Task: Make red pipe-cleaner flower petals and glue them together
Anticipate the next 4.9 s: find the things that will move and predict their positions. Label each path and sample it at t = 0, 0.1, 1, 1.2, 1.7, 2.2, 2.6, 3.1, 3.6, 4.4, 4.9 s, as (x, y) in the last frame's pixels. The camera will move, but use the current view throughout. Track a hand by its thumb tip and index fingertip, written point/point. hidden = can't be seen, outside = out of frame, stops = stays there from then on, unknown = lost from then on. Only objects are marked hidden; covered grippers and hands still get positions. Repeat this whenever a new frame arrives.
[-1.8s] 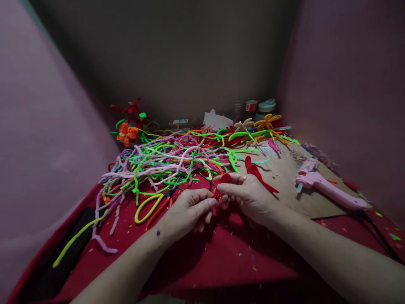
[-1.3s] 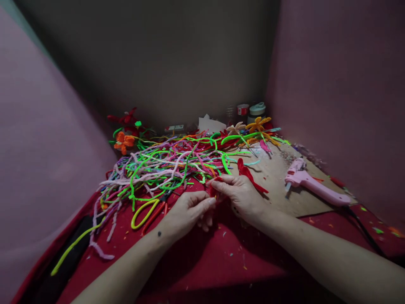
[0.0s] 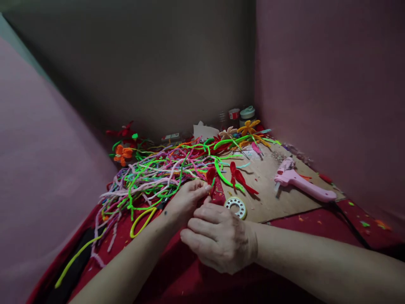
red pipe-cleaner petal: (211, 177) (214, 172) (225, 172) stops
left hand: (215, 188)/(208, 197) (219, 179)/(213, 188) (178, 175)/(177, 181) (163, 176)/(164, 178) (163, 175)/(167, 168) (166, 182)/(169, 182) (167, 187)/(170, 187) (152, 163)/(151, 153) (143, 172)/(147, 169) (153, 185)/(161, 174) (160, 182)/(161, 183)
right hand: (192, 248)/(182, 239) (190, 246)/(184, 240) (194, 249)/(197, 254) (190, 257)/(195, 262) (175, 254)/(177, 258) (187, 241)/(183, 248) (184, 237)/(182, 243) (185, 232)/(181, 240) stops

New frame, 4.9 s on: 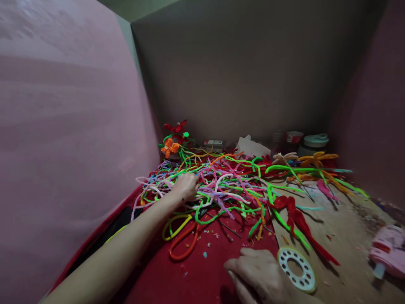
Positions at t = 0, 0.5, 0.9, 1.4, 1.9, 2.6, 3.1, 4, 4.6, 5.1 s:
red pipe cleaner: hidden hidden hidden hidden hidden hidden (205, 147) (120, 300) hidden hidden
left hand: (199, 186)/(198, 187) (200, 190)/(202, 177) (195, 175)/(196, 175) (199, 194)/(193, 193) (197, 184)/(194, 179) (203, 161)/(200, 157) (197, 151)/(197, 151) (131, 248)/(135, 257) (197, 152)/(195, 149) (194, 155)/(193, 151)
right hand: (236, 270)/(227, 276) (236, 272)/(226, 278) (236, 272)/(227, 278) (236, 272)/(226, 277) (235, 270)/(227, 276) (233, 265)/(229, 278) (233, 270)/(227, 276) (236, 281)/(231, 295) unknown

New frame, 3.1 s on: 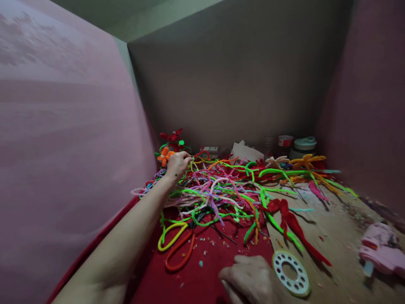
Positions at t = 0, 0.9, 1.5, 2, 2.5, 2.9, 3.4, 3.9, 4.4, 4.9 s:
red pipe cleaner: (200, 155) outside hidden hidden hidden hidden hidden hidden hidden hidden
short red pipe cleaner: hidden hidden hidden hidden (204, 158) (246, 235) (214, 271) hidden hidden hidden
left hand: (192, 159)/(192, 159) (124, 259)/(128, 269) (193, 160)/(191, 156) (190, 163)/(189, 158) (199, 165)/(198, 165) (243, 233)/(240, 243) (193, 280)/(188, 297) unknown
right hand: (227, 278)/(222, 284) (229, 289)/outside unknown

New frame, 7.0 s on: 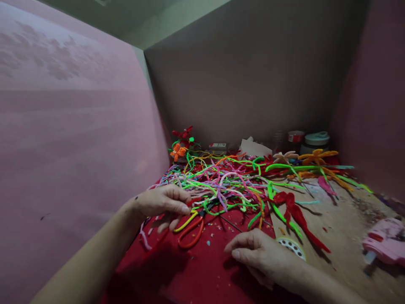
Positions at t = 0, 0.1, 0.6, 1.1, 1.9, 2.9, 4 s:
red pipe cleaner: (171, 225) (140, 268) hidden hidden hidden hidden hidden
long red pipe cleaner: hidden hidden hidden (200, 147) (246, 198) (245, 208) (280, 205)
left hand: (189, 216)/(185, 222) (183, 248)/(181, 251) (203, 157)/(202, 155) (193, 140)/(193, 142) (237, 189)/(238, 189) (204, 226)/(212, 222) (252, 212)/(251, 215)
right hand: (234, 257)/(225, 258) (234, 256)/(225, 258) (233, 259)/(224, 257) (234, 257)/(224, 257) (254, 206)/(247, 212) (278, 191)/(272, 180) (251, 207)/(252, 206)

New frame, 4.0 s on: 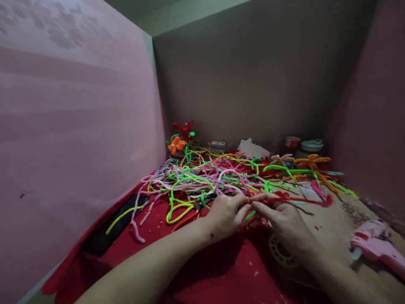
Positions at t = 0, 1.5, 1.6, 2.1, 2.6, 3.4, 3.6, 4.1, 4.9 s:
long red pipe cleaner: (278, 200) (260, 203) (260, 206) (266, 225) (269, 241) (271, 230) (272, 237) (292, 252) (284, 247)
left hand: (251, 206)/(249, 210) (254, 220)/(249, 228) (256, 227)/(250, 234) (263, 262)/(240, 253) (265, 291)/(251, 287) (276, 282)/(275, 298) (287, 303)/outside (253, 206)/(251, 220) (242, 194)/(240, 201)
right hand: (251, 200)/(251, 200) (262, 197)/(263, 193) (261, 196)/(262, 194) (272, 185)/(274, 186) (267, 189)/(265, 188) (277, 184)/(280, 181) (268, 189)/(269, 188) (252, 203)/(255, 210) (251, 211)/(252, 213)

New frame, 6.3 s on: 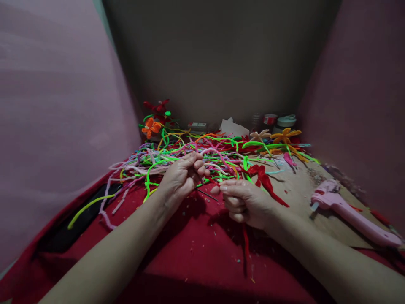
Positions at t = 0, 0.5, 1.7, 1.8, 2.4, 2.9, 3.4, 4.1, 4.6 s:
long red pipe cleaner: (237, 203) (234, 193) (241, 193) (240, 191) (240, 192) (241, 192) (241, 195) (240, 196) (236, 196)
scissors with yellow and red handles: (154, 196) (170, 198) (181, 196) (194, 196) (200, 196) (201, 198) (206, 202) (207, 200) (198, 191)
left hand: (200, 154)/(201, 157) (167, 196)/(168, 195) (171, 203)/(178, 192) (183, 204)/(190, 197) (188, 203)/(194, 199) (186, 208)/(195, 201) (196, 216)/(201, 211) (196, 212)/(201, 208) (187, 204)/(194, 197)
right hand: (221, 190)/(214, 193) (227, 187)/(222, 186) (230, 186)/(225, 186) (231, 185)/(226, 184) (228, 189)/(224, 187) (227, 189)/(228, 193) (226, 194)/(228, 196) (226, 193)/(227, 199) (226, 193)/(221, 190)

